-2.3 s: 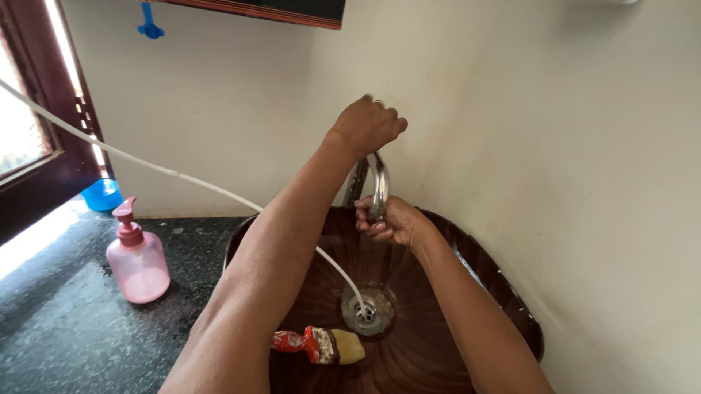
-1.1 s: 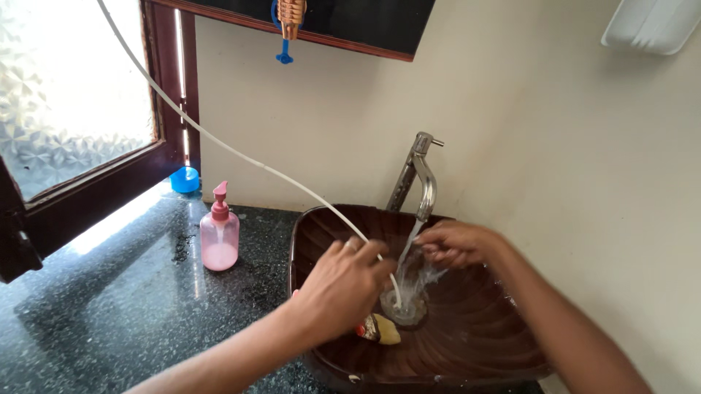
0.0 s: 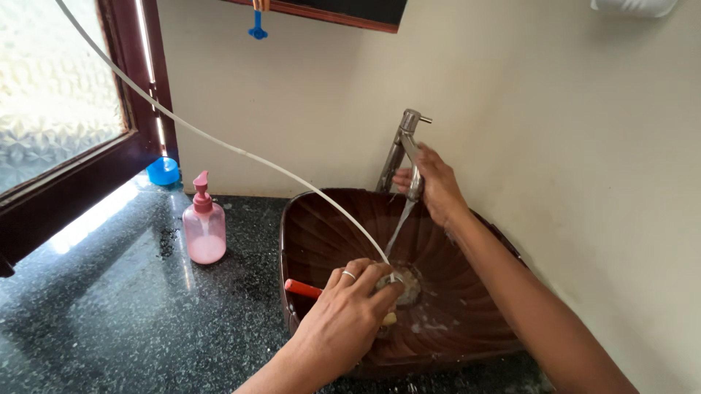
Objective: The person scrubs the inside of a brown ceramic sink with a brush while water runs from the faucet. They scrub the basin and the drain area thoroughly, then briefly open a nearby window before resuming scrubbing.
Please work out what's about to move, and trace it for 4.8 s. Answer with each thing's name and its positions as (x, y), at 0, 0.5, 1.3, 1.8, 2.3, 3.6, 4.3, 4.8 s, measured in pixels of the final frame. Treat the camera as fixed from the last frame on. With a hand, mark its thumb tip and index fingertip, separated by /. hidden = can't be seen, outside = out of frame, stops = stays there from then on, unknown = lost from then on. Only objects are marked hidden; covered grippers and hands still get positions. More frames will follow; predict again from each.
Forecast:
left hand: (387, 320)/(401, 283) (382, 317)/(399, 289) (393, 318)/(400, 298) (390, 321)/(400, 297) (385, 326)/(401, 297) (393, 328)/(402, 300) (393, 327)/(398, 306) (393, 323)/(400, 301)
right hand: (422, 157)/(417, 148) (388, 206)/(398, 220) (421, 97)/(416, 102) (431, 176)/(430, 159) (398, 208)/(408, 224) (435, 210)/(428, 216) (440, 187)/(457, 204) (411, 138)/(414, 138)

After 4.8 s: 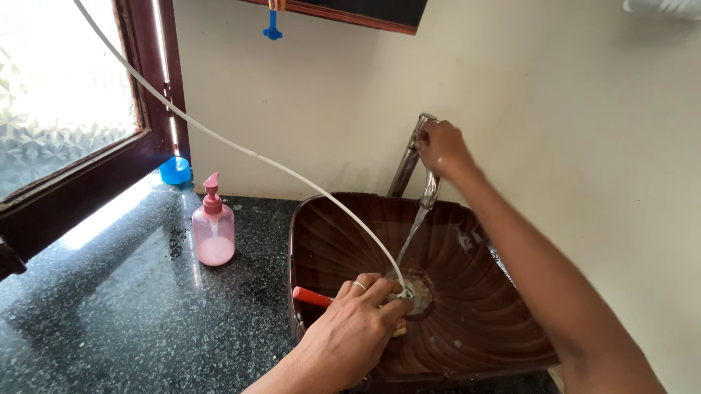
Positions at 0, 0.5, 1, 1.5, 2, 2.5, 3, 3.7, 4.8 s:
left hand: (399, 331)/(407, 308) (403, 330)/(405, 309) (399, 338)/(405, 313) (400, 334)/(403, 312) (405, 330)/(404, 312) (401, 330)/(402, 312) (395, 328)/(402, 309) (395, 330)/(400, 309) (392, 313)/(396, 290)
right hand: (419, 138)/(422, 138) (407, 236)/(397, 232) (393, 210)/(405, 226) (442, 158)/(456, 176) (416, 110)/(416, 112) (417, 127)/(421, 132) (411, 121)/(428, 127) (416, 156)/(426, 142) unknown

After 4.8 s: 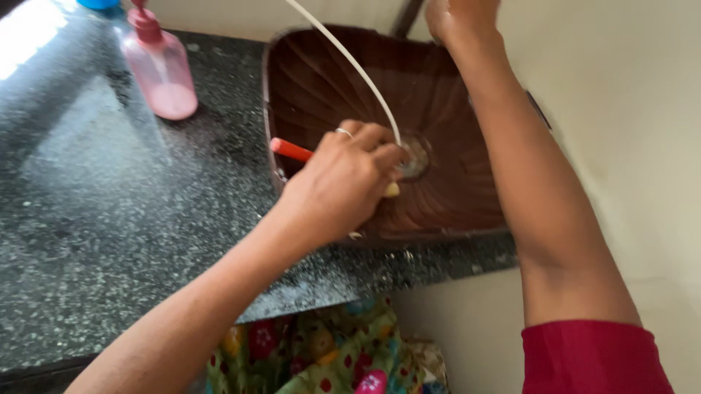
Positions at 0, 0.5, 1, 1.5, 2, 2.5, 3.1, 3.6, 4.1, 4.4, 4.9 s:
red-handled paintbrush: (307, 155) (307, 155) (307, 155) (307, 155) (307, 155) (307, 155) (375, 166) (391, 84) (357, 52) (333, 100) (332, 91)
left hand: (396, 180)/(401, 155) (397, 182)/(394, 161) (402, 181)/(397, 161) (395, 176)/(389, 150) (363, 134)/(364, 96) (219, 54)/(198, 33) (315, 123)/(308, 101) (386, 61)/(382, 15) (263, 54)/(248, 41) (268, 65)/(252, 36) (268, 76)/(258, 44)

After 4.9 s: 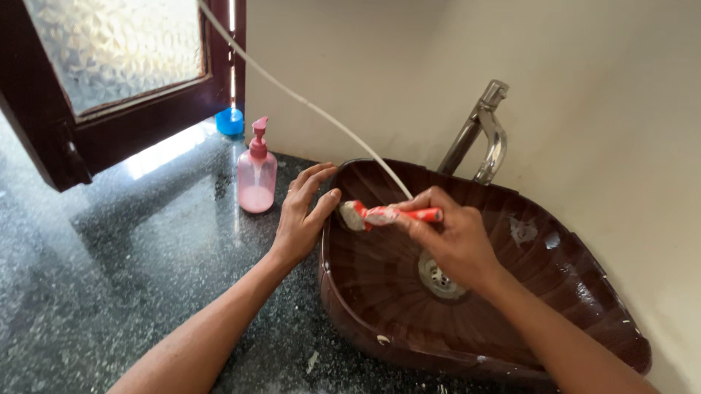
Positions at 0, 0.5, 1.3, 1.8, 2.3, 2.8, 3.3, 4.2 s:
red-handled paintbrush: (382, 216) (391, 200) (387, 197) (396, 205) (398, 203) (413, 223) (417, 226) (402, 226)
right hand: (404, 222)/(403, 211) (403, 209)/(406, 199) (403, 212)/(409, 195) (432, 189)/(427, 188) (437, 190)/(434, 187) (444, 193)/(445, 193) (445, 193)/(448, 195) (452, 182)/(450, 183)

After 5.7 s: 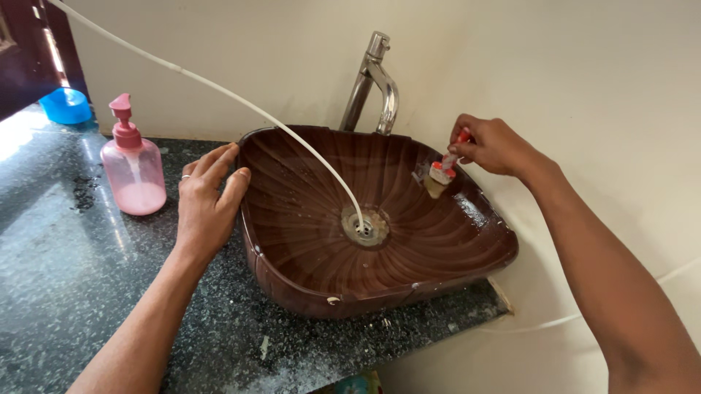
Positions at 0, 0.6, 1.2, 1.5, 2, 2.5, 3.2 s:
red-handled paintbrush: (447, 164) (418, 149) (395, 139) (411, 162) (352, 180) (401, 162) (389, 158)
right hand: (453, 147)/(459, 146) (435, 142)/(435, 136) (425, 132)/(428, 128) (437, 147)/(442, 147) (383, 190)/(377, 178) (420, 176)/(417, 165) (411, 172)/(407, 161)

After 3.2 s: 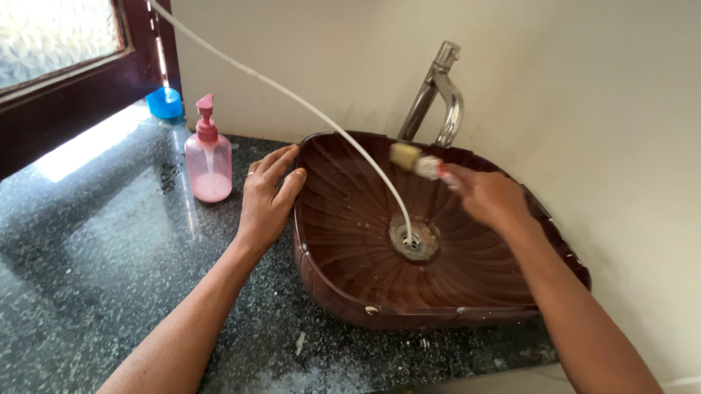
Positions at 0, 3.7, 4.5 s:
red-handled paintbrush: (444, 173) hidden (391, 180)
left hand: (300, 173)/(294, 148) (261, 139)/(284, 145) (315, 150)/(306, 150)

